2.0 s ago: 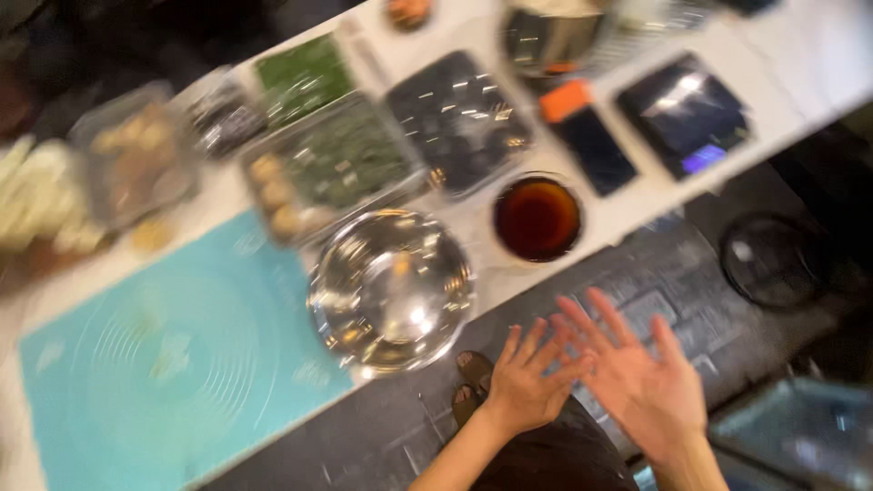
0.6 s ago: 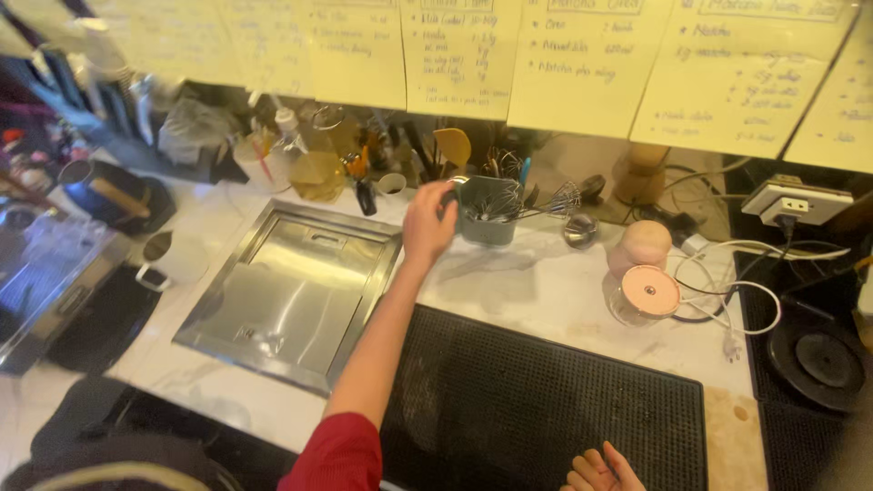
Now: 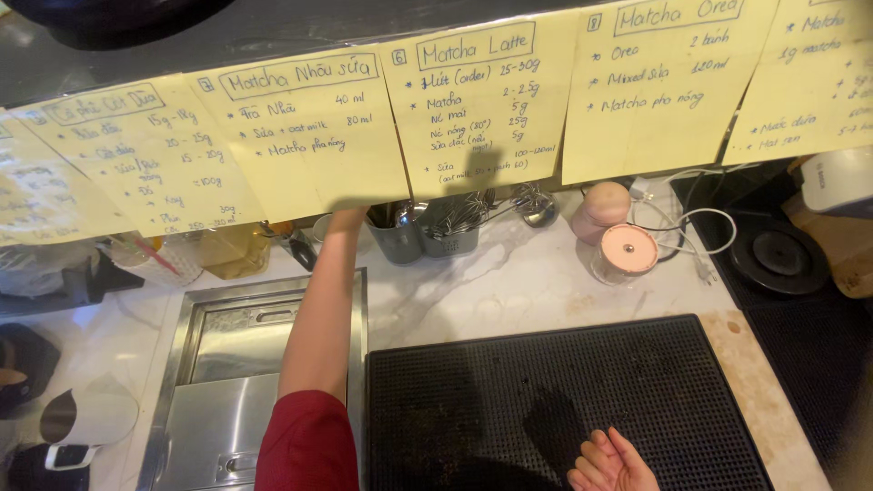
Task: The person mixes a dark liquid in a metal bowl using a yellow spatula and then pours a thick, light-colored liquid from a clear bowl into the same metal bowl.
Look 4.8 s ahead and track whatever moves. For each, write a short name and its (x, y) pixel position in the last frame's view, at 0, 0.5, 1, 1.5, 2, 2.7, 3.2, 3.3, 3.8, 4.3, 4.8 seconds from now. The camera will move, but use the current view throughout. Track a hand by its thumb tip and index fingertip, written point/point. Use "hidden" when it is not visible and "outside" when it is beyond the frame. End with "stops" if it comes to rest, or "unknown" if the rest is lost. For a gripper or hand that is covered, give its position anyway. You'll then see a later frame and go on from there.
yellow spatula: (329, 256) (348, 283) (366, 309) outside outside hidden hidden hidden hidden hidden hidden
left hand: (383, 148)/(379, 138) (404, 189)/(397, 173) (329, 323)/(297, 317) outside outside outside outside unknown
right hand: (611, 430)/(600, 441) outside outside outside outside outside outside outside outside outside unknown

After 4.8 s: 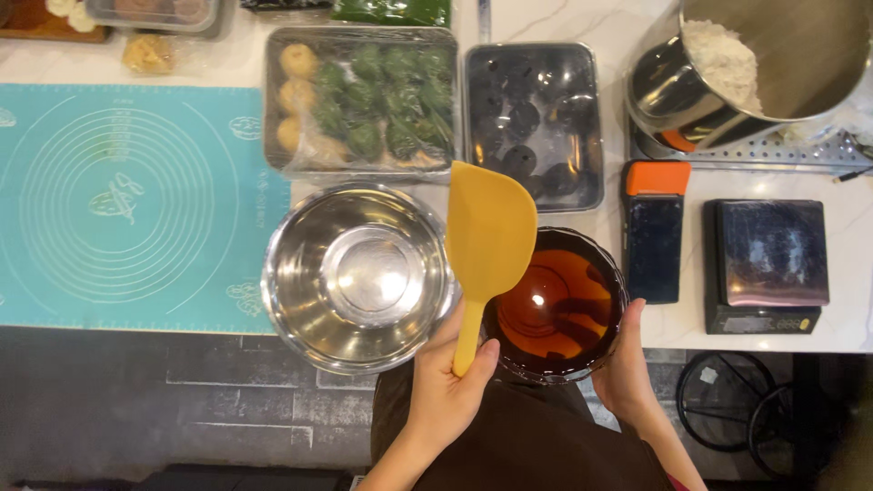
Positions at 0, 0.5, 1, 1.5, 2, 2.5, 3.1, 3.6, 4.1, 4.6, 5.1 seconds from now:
yellow spatula: (482, 278) (352, 292) (322, 297) (327, 306) (316, 326) (337, 342) (321, 333) (311, 323) (316, 340) (344, 348) (315, 344)
small clear glass bowl: (550, 304) (456, 291) (424, 284) (438, 269) (436, 268) (430, 269) (430, 266) (427, 272) stops
left hand: (491, 348)/(489, 340) (399, 354)/(400, 369) (370, 352)/(368, 361) (287, 392)/(285, 376) (295, 362)/(289, 321) (335, 359)/(313, 361) (299, 372)/(298, 353) (289, 355)/(286, 310) (311, 363)/(293, 339) (321, 360)/(324, 369) (287, 394)/(283, 345)
right hand: (639, 302)/(578, 290) (546, 261)/(493, 262) (505, 238)/(456, 240) (509, 233)/(462, 231) (508, 233)/(460, 235) (501, 235)/(456, 232) (503, 233)/(460, 231) (498, 236)/(455, 235) stops

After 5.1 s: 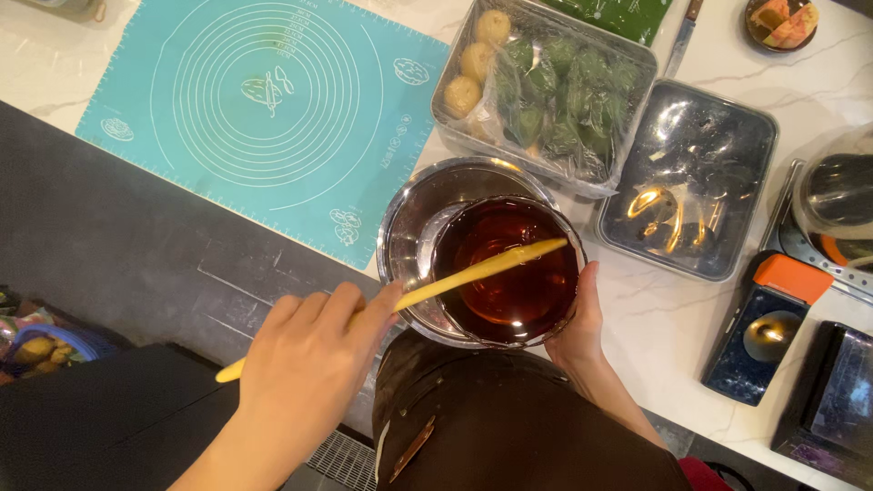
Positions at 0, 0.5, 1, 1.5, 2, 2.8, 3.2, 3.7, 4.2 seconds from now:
yellow spatula: (420, 295) (408, 269) (393, 299) (378, 295) (384, 315) (425, 288) (416, 290) (406, 318) (420, 337)
left hand: (380, 329)/(392, 284) (359, 302)/(389, 247) (366, 322)/(354, 305) (285, 325)/(323, 259) (320, 376)/(312, 300) (341, 276)/(373, 288) (318, 279)/(348, 290) (314, 307)/(345, 319) (382, 354)/(389, 352)

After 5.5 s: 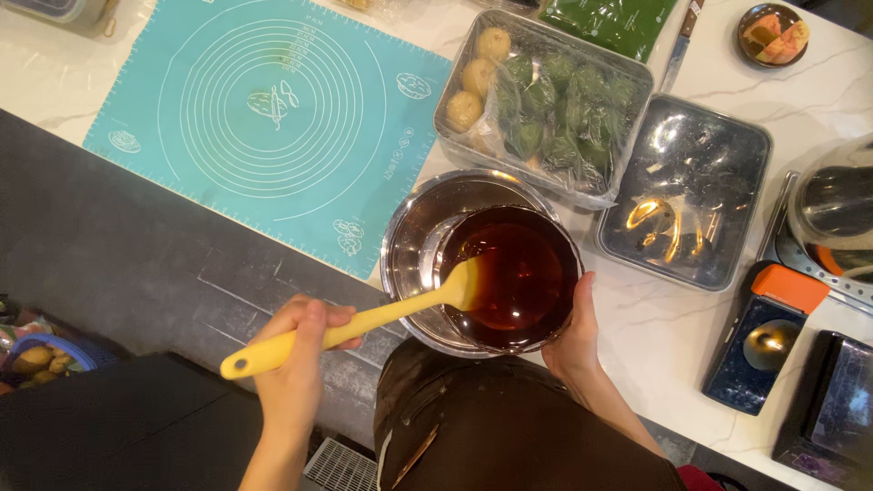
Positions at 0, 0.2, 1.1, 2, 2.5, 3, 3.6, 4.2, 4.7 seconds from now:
yellow spatula: (396, 311) (402, 310) (391, 322) (438, 352) (413, 328) (381, 318) (418, 309) (405, 334) (447, 377)
left hand: (316, 307)/(342, 319) (329, 300)/(355, 308) (288, 324)/(322, 331) (438, 445)/(425, 410) (417, 418)/(399, 385) (313, 321)/(336, 330) (323, 302)/(350, 311) (296, 331)/(329, 340) (443, 463)/(427, 437)

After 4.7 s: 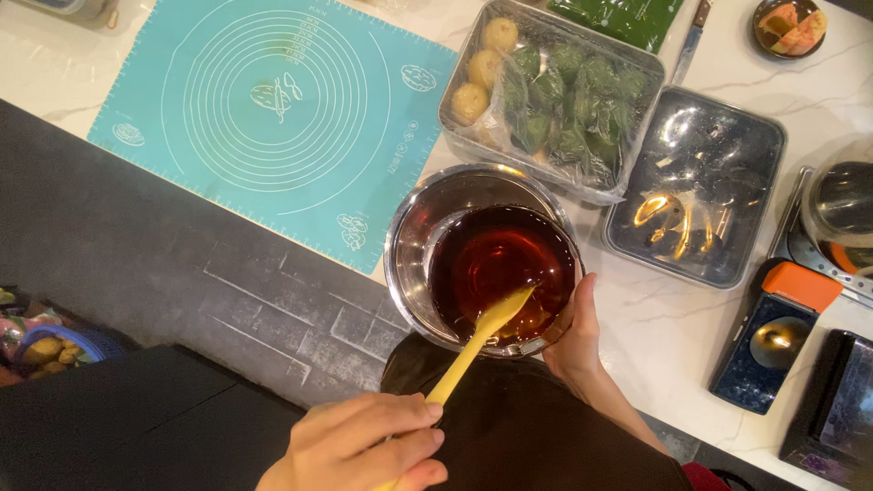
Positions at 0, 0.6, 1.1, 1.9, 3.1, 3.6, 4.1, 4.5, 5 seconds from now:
yellow spatula: (453, 374) (433, 346) (382, 320) (413, 309) (457, 373) (434, 345) (377, 332) (413, 306) (418, 296)
left hand: (448, 460)/(431, 434) (442, 458)/(419, 421) (323, 331)/(343, 337) (305, 311)/(337, 321) (471, 476)/(446, 449) (454, 449)/(428, 420) (318, 329)/(338, 342) (332, 296)/(358, 305) (314, 291)/(343, 301)

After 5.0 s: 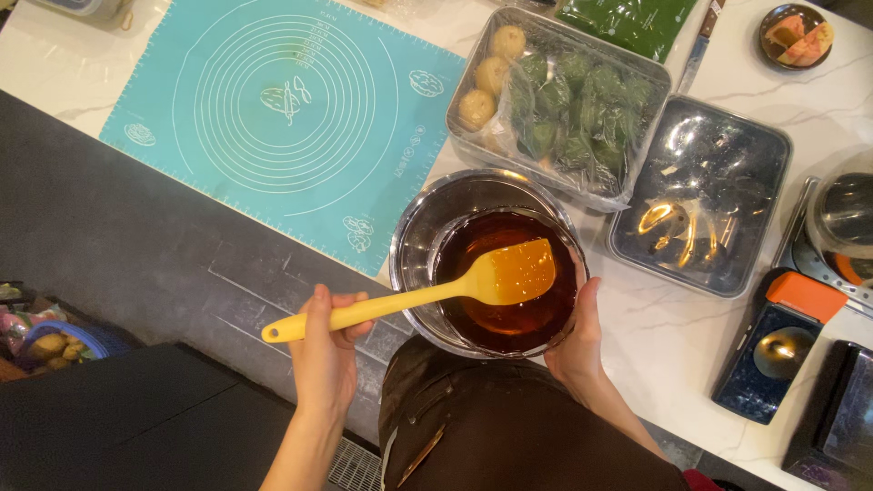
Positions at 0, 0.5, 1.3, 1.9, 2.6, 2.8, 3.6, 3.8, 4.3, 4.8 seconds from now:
yellow spatula: (420, 297) (394, 334) (453, 369) (459, 341) (406, 307) (428, 308) (422, 339) (412, 337) (394, 338) (425, 346)
small clear glass bowl: (510, 280) (508, 281) (507, 280) (502, 286) (509, 285) (508, 282) (521, 273) (525, 265) (518, 259) (524, 244)
left hand: (318, 292)/(346, 302) (286, 339)/(314, 345) (459, 473)/(436, 443) (464, 440)/(444, 403) (353, 295)/(369, 309) (330, 289)/(353, 301) (344, 421)/(355, 400) (353, 425)/(357, 402) (344, 385)/(353, 377) (428, 434)/(408, 402)
right hand: (598, 279)/(561, 247) (596, 277)/(552, 249) (596, 278)/(545, 256) (593, 283)/(550, 251) (598, 284)/(549, 257) (597, 282)/(552, 259) (608, 270)/(571, 236) (610, 259)/(580, 228) (567, 242)/(562, 209) (546, 257)/(537, 194)

